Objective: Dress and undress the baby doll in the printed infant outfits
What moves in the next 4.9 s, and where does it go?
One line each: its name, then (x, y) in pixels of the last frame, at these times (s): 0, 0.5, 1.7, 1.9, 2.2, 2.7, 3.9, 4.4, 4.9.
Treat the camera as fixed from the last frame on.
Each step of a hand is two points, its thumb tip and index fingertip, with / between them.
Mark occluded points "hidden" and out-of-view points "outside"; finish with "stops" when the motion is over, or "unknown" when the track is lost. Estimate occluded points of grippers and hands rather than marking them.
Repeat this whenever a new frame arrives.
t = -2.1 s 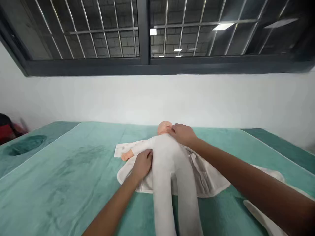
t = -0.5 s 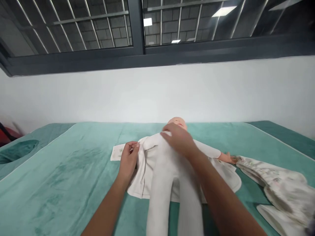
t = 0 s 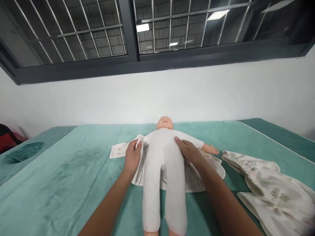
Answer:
baby doll: (161, 155) (156, 154) (162, 159) (160, 158) (156, 158) (152, 159) (156, 157) (157, 162) (157, 162)
printed baby shirt: (141, 164) (136, 160) (148, 151) (151, 143) (151, 143) (179, 166) (184, 155) (167, 149) (140, 190)
left hand: (141, 142)/(142, 145) (143, 134)/(143, 139) (171, 131)/(168, 125) (183, 141)/(184, 132) (177, 136)/(179, 134) (176, 140)/(176, 137) (181, 134)/(184, 133) (152, 131)/(157, 131) (158, 154)/(158, 143)

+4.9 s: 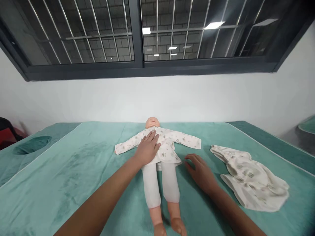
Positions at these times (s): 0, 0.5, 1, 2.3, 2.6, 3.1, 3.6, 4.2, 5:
printed baby pants: (252, 177) (237, 179) (172, 189) hidden outside outside outside (163, 228) (164, 192)
left hand: (160, 145)/(160, 136) (172, 172)/(175, 156) (151, 134)/(159, 135) unknown
right hand: (186, 162)/(184, 160) (228, 171)/(226, 171) (188, 148)/(191, 161) unknown

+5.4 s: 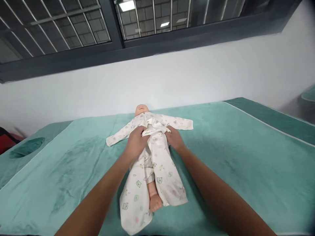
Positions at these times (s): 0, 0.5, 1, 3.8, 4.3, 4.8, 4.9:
printed baby pants: (154, 169) (152, 165) (150, 164) (149, 201) (139, 197) (137, 202) (138, 202)
right hand: (165, 131)/(161, 131) (158, 135)/(153, 127) (156, 129)/(154, 127) (141, 189)/(146, 179) (135, 185)/(143, 178) (132, 185)/(141, 174) (135, 181)/(142, 174)

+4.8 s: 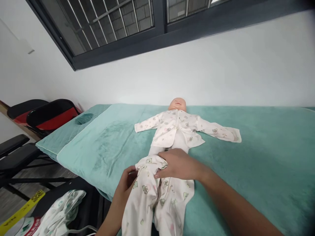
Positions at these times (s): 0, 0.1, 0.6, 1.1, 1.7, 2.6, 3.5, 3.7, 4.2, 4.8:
baby doll: (172, 139) (172, 139) (172, 139) (172, 139) (172, 139) (172, 139) (168, 128) (169, 127) (175, 129) (175, 129)
printed baby shirt: (175, 127) (175, 127) (175, 127) (175, 127) (177, 124) (181, 121) (181, 121) (181, 121) (182, 115) (191, 122)
printed baby pants: (157, 193) (158, 194) (159, 185) (160, 187) (161, 183) (161, 184) (163, 175) (162, 172) (164, 163) (163, 161)
right hand: (155, 176)/(164, 169) (157, 173)/(165, 168) (164, 170)/(165, 168) (163, 167)/(166, 165) (159, 173)/(160, 166) (166, 159)/(162, 155) (168, 147)/(167, 143) (168, 149)/(165, 146) (184, 127)/(185, 125) (197, 138)/(198, 137)

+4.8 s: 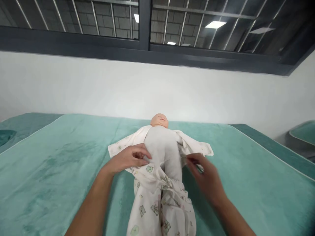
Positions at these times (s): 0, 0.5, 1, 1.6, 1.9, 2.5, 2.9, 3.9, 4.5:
printed baby shirt: (183, 144) (190, 144) stops
printed baby pants: (160, 203) (159, 206) (165, 205) (170, 195) (168, 188) (165, 171) (166, 170) (167, 178) (165, 178)
left hand: (149, 163)/(151, 161) (151, 160)/(150, 160) (151, 163)/(151, 164) (153, 152)/(155, 155) (151, 148)/(151, 151) (152, 138)/(149, 143) (147, 160)/(151, 156) (150, 159)/(153, 157) (152, 148)/(149, 150)
right hand: (191, 162)/(191, 161) (170, 188)/(173, 188) (176, 161)/(182, 166) (190, 163)/(188, 166) (181, 146)/(176, 145) (174, 136)/(178, 140) (179, 142)/(182, 149) (179, 154)/(182, 151) (178, 151)/(180, 146)

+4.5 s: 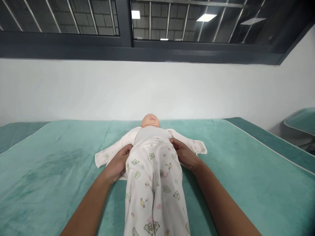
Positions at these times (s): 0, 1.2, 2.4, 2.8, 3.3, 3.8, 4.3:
printed baby pants: (155, 184) (151, 179) (150, 180) (148, 192) (147, 203) (147, 203) (147, 212)
left hand: (138, 153)/(137, 154) (135, 135)/(135, 138) (134, 134)/(136, 131) (114, 199)/(121, 193) outside outside outside
right hand: (168, 153)/(170, 148) (168, 141)/(168, 146) (166, 132)/(163, 130) outside outside outside outside

